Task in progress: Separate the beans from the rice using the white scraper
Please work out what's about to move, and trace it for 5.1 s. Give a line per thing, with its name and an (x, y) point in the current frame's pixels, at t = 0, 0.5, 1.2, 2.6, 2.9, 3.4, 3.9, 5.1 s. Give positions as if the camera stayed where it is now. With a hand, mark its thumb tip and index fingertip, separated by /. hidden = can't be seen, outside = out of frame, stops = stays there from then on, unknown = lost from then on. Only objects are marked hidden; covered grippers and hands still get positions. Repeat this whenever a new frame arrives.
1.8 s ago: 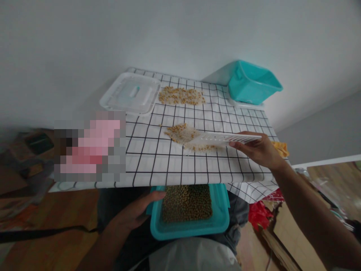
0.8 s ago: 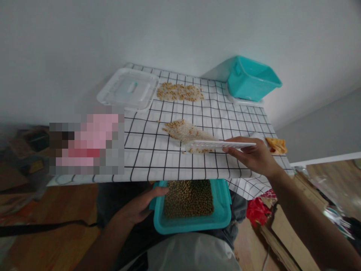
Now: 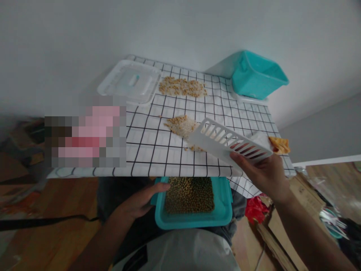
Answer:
white slotted scraper: (228, 143) (226, 148) (224, 150) (217, 155) (217, 152) (214, 161) (233, 166) (236, 169)
right hand: (235, 157)/(232, 148) (234, 160)/(230, 151) (232, 162)/(229, 153) (224, 166)/(220, 156) (224, 165)/(219, 155) (224, 171)/(217, 162) (239, 175)/(234, 165) (241, 177)/(237, 168)

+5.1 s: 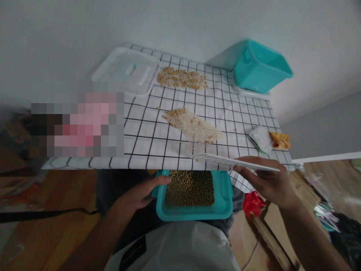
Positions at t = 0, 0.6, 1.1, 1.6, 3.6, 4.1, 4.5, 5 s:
white slotted scraper: (235, 163) (228, 168) (244, 140) (241, 149) (248, 145) (257, 153) (262, 164) (253, 149)
teal container of beans: (193, 191) (195, 191) (197, 192) (199, 191) (200, 191) (203, 192) stops
left hand: (171, 179)/(176, 178) (173, 179)/(175, 180) (175, 179)/(178, 178) (176, 178)/(180, 178) (178, 177)/(184, 176) (180, 179)/(185, 176) (183, 180)/(187, 178) (182, 182)/(187, 174)
right hand: (239, 171)/(236, 162) (238, 175)/(233, 166) (248, 150)/(247, 142) (246, 159)/(244, 152) (251, 155)/(250, 147) (260, 164)/(260, 154) (264, 173)/(264, 165) (254, 159)/(253, 151)

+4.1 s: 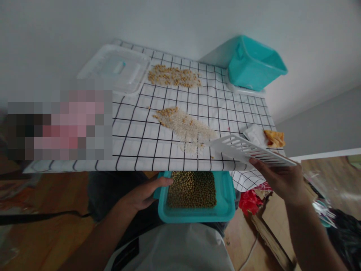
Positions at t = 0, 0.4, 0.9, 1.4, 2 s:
white slotted scraper: (250, 153) (255, 164) (246, 149) (245, 160) (249, 172)
left hand: (173, 180)/(178, 177) (175, 181)/(180, 179) (174, 183)/(180, 175) (165, 183)/(173, 180) (166, 183)/(175, 177)
right hand: (253, 163)/(253, 153) (257, 173)/(256, 165) (247, 159)/(246, 150) (249, 170)/(249, 162) (251, 181)/(247, 173)

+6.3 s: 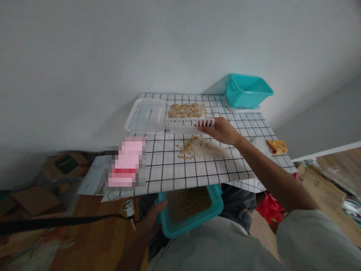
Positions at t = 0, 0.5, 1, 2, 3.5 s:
white slotted scraper: (191, 126) (194, 146) (197, 139) (198, 158) (201, 173)
right hand: (201, 130)/(200, 130) (203, 146)/(197, 143) (207, 141)/(202, 138) (211, 161)/(202, 156) (217, 177)/(206, 172)

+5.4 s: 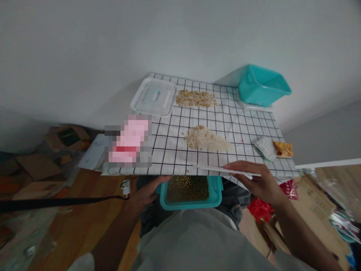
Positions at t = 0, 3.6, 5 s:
white slotted scraper: (223, 169) (219, 147) (218, 171)
teal container of beans: (191, 190) (197, 193) hidden
left hand: (168, 187)/(170, 178) (178, 182)/(181, 180) unknown
right hand: (236, 176)/(228, 168) (227, 154)/(221, 150) (231, 178)/(223, 170)

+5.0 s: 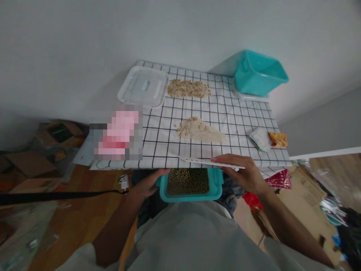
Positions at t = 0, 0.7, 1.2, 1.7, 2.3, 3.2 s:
white slotted scraper: (210, 163) (211, 171) (202, 131) (198, 96) (186, 107) (192, 124)
right hand: (223, 169)/(214, 161) (225, 179)/(215, 169) (212, 138)/(207, 133) (207, 100)/(202, 98) (197, 105)/(191, 103) (203, 125)/(197, 121)

